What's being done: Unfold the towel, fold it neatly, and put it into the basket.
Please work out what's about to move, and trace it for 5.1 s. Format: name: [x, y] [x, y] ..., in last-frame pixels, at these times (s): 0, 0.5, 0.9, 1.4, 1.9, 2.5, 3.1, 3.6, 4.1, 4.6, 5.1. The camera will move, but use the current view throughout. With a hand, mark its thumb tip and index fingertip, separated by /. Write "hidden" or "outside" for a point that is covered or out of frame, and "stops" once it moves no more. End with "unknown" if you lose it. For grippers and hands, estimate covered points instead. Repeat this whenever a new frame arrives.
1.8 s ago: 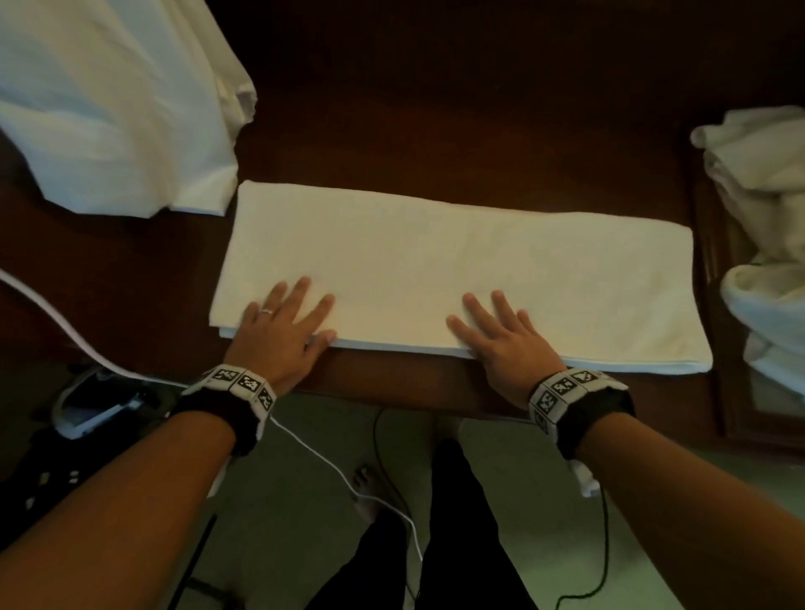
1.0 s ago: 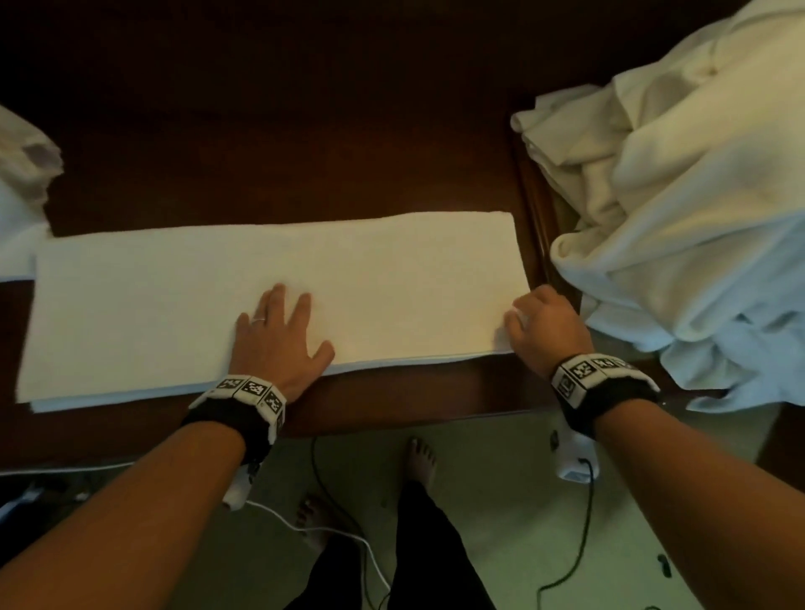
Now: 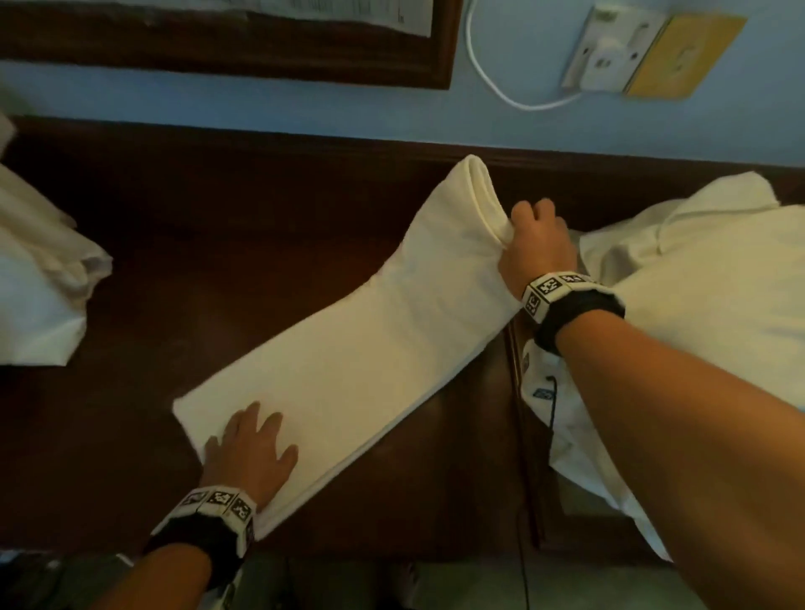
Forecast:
white hotel towel with gold lettering: [371, 358] [349, 383] [366, 364] [353, 370] [351, 382] [349, 390] [353, 389] [435, 340] outside outside outside
left hand: [295, 441]/[278, 408] [225, 407]/[222, 394] [318, 450]/[330, 408] [286, 430]/[299, 402] [256, 453]/[274, 435] [289, 410]/[260, 419] [319, 404]/[313, 381] [403, 302]/[378, 254] outside unknown
right hand: [511, 248]/[514, 225] [338, 462]/[327, 437] [408, 451]/[404, 418] [384, 460]/[382, 437] [393, 488]/[390, 465] [398, 447]/[412, 447] [380, 418]/[413, 407] [501, 346]/[571, 317] outside unknown

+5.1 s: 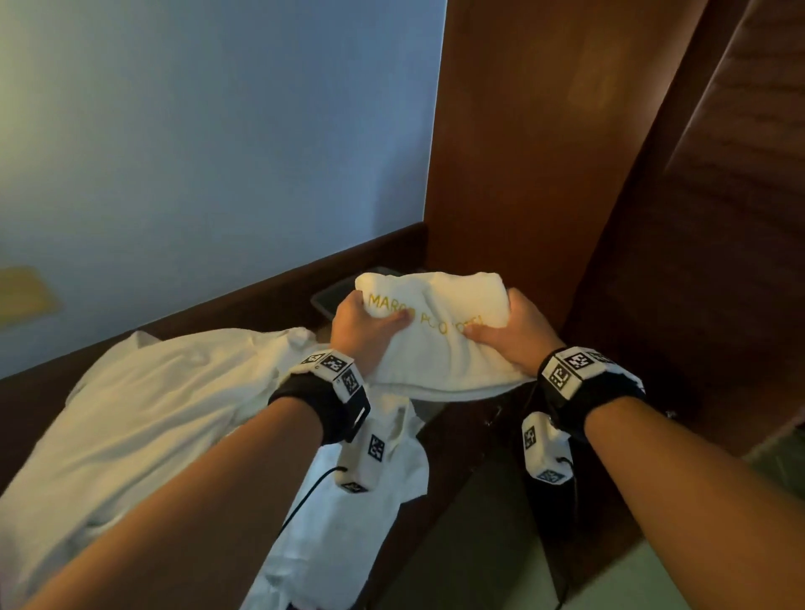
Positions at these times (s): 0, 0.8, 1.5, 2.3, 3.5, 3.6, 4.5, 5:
white hotel towel with gold lettering: [436, 333] [410, 278] [398, 313] [401, 332] [392, 318] stops
white hotel towel with gold lettering: [189, 434] [189, 434] [189, 434] [189, 434] [189, 434] [246, 473] [195, 292] [69, 287]
left hand: [411, 310]/[385, 301] [395, 284]/[382, 277] [394, 330]/[379, 333] [377, 329]/[362, 317] [225, 310]/[213, 307] [228, 337]/[213, 334] [207, 121]/[213, 108] outside
right hand: [463, 329]/[490, 307] [425, 270]/[429, 257] [416, 314]/[417, 307] [412, 334]/[388, 308] [292, 317]/[309, 322] [294, 329]/[315, 331] [272, 116]/[255, 101] [226, 113]/[247, 126]

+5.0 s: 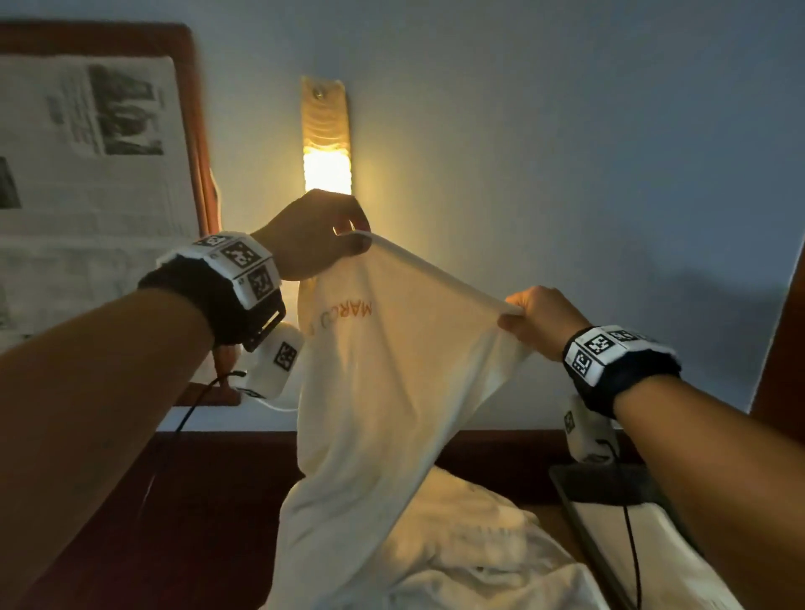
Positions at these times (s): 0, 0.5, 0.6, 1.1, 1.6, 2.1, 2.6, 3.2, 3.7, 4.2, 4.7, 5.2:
white hotel towel with gold lettering: [377, 402] [178, 449] [175, 467] [159, 442] [177, 434] [187, 430] [65, 483] outside outside [76, 604] outside outside
left hand: [367, 238]/[365, 238] [145, 346]/[159, 335] [140, 321]/[147, 321] [0, 226]/[22, 249] [95, 260]/[125, 286] [27, 202]/[72, 248] outside outside outside outside outside outside
right hand: [504, 322]/[515, 335] [172, 256]/[178, 278] [125, 280]/[132, 293] [232, 392]/[240, 415] [126, 251]/[135, 262] [248, 343]/[248, 363] [108, 320]/[115, 338] outside outside [197, 533]/[206, 568] [50, 452]/[30, 453] outside

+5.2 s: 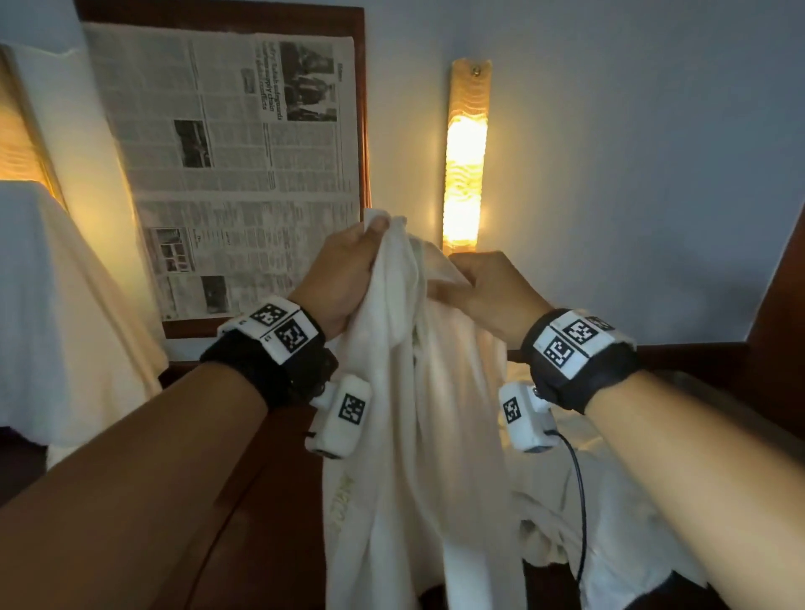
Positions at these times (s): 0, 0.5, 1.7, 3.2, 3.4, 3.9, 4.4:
white hotel towel with gold lettering: [415, 428] [327, 447] [288, 425] [264, 318] [283, 329] [283, 360] [259, 442]
left hand: [388, 214]/[411, 242] [302, 217]/[325, 248] [256, 179]/[284, 198] [231, 35]/[252, 120] [257, 112]/[280, 129] [269, 158]/[295, 186] [271, 223]/[289, 236]
right hand: [425, 282]/[449, 299] [428, 307]/[426, 326] [469, 324]/[444, 316] [246, 50]/[246, 61] [268, 73]/[276, 78] [292, 175]/[295, 202] [299, 247]/[286, 260]

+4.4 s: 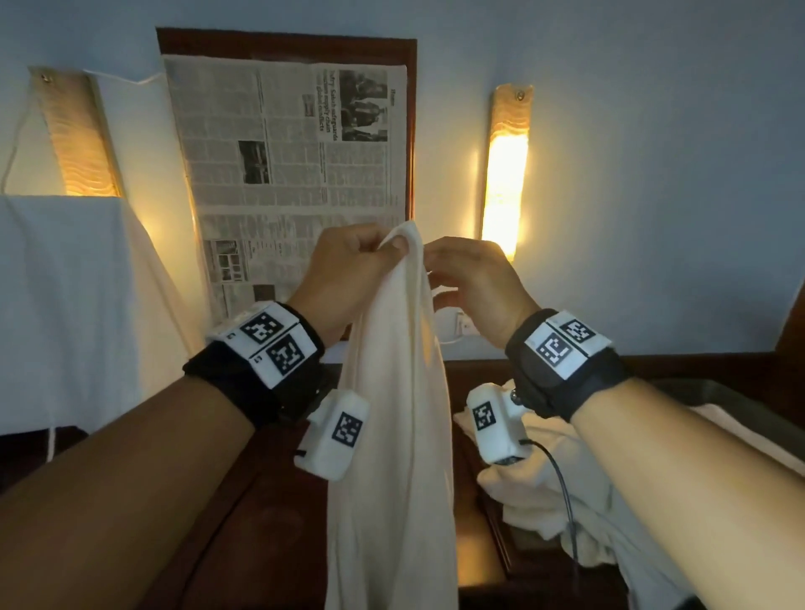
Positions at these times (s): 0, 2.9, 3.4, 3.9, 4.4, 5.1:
white hotel towel with gold lettering: [394, 428] [385, 512] [374, 486] [437, 413] [435, 386] [391, 397]
left hand: [404, 238]/[415, 249] [403, 276]/[391, 298] [409, 305]/[414, 317] [400, 293]/[409, 293] [404, 283]/[409, 270] [349, 313]/[350, 296]
right hand: [424, 258]/[412, 270] [565, 496]/[558, 494] [406, 310]/[401, 314] [435, 193]/[417, 191] [452, 152]/[434, 152] [426, 156]/[409, 149]

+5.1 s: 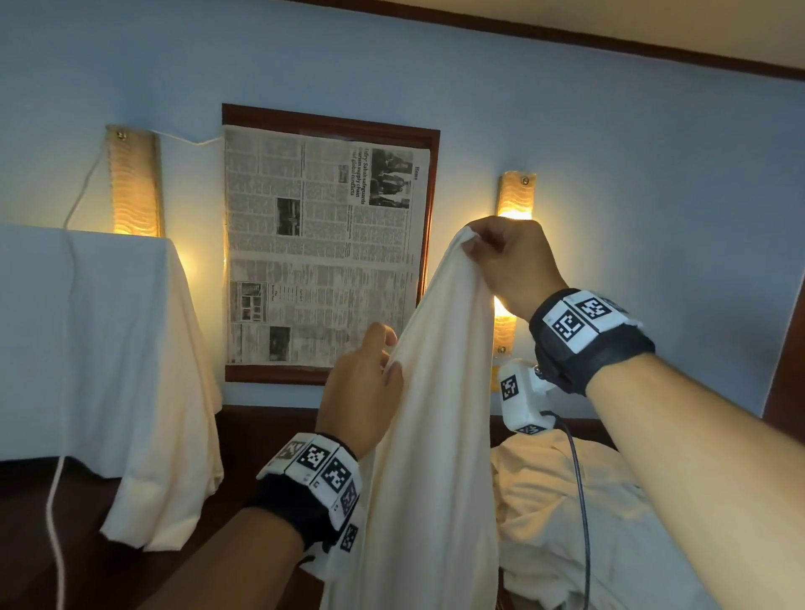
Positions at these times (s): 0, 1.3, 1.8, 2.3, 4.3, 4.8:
white hotel towel with gold lettering: [430, 434] [382, 471] [414, 435] [387, 468] hidden hidden
left hand: [396, 358]/[398, 342] [344, 412]/[345, 413] [280, 489]/[281, 500] [221, 366]/[225, 363] unknown
right hand: [471, 236]/[457, 229] [405, 310]/[396, 312] [458, 275]/[451, 264] [518, 316]/[508, 307] unknown

